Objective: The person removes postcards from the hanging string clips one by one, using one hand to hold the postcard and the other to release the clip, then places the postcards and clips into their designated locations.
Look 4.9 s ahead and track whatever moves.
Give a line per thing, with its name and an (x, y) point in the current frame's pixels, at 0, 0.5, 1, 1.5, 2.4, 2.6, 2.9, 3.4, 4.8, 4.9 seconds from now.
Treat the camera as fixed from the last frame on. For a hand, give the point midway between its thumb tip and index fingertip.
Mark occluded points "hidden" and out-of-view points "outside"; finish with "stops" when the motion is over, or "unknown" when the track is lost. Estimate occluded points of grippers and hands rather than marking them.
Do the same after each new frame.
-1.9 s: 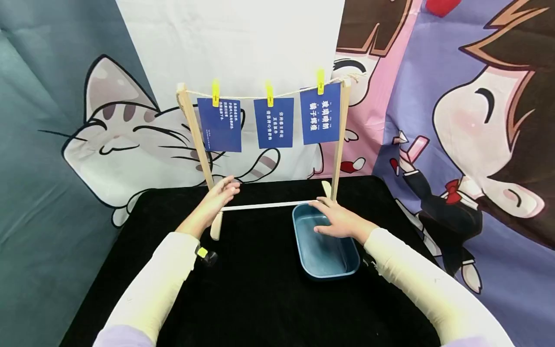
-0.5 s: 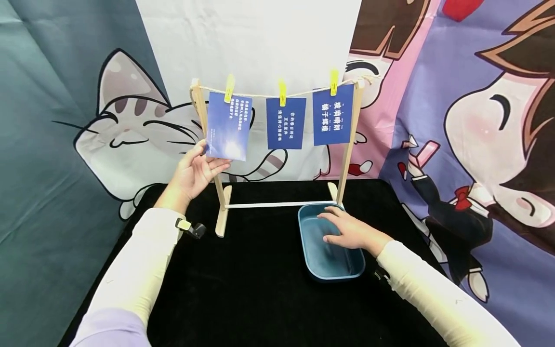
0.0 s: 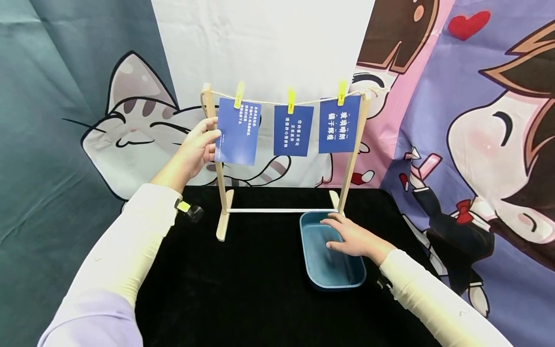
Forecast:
blue postcard with small white text: (238, 132) (240, 133) (238, 137) (237, 136) (239, 136) (238, 134) (238, 139) (241, 170) (239, 257) (239, 257)
yellow clothespin: (239, 94) (239, 94) (239, 94) (239, 94) (238, 100) (237, 90) (232, 84) (247, 113) (313, 236) (313, 236)
left hand: (220, 125) (222, 128) (220, 130) (221, 128) (222, 129) (220, 128) (221, 132) (228, 165) (230, 262) (230, 263)
right hand: (323, 235) (316, 233) (280, 188) (232, 81) (233, 87) (232, 77) (230, 65) (244, 109) (312, 235) (313, 235)

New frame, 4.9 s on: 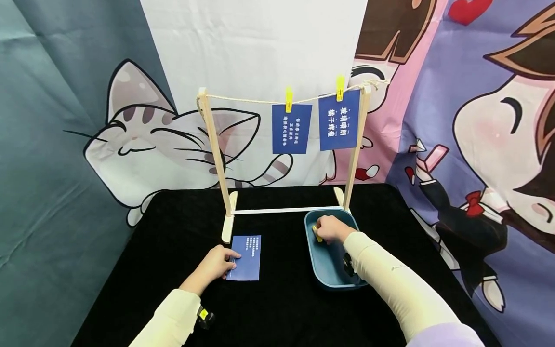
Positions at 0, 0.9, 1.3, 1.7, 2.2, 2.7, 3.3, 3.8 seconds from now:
left hand: (236, 264) (238, 265) (235, 267) (234, 267) (234, 263) (246, 215) (273, 125) (283, 131)
right hand: (317, 233) (319, 234) (319, 234) (318, 233) (315, 232) (305, 215) (280, 75) (286, 88)

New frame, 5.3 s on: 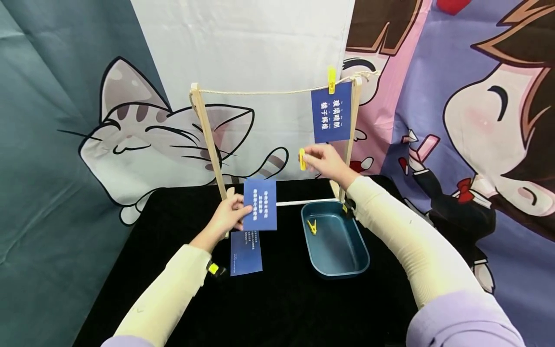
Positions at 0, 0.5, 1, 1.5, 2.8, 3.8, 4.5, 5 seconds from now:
blue postcard with three text lines: (259, 204) (248, 242) (246, 251) stops
yellow clothespin: (303, 159) (323, 215) (330, 226) stops
left hand: (250, 206) (238, 246) (234, 256) (233, 255) (233, 250) (230, 242) (272, 183) (302, 142)
right hand: (301, 156) (325, 217) (332, 230) (330, 229) (329, 228) (327, 225) (310, 153) (336, 61)

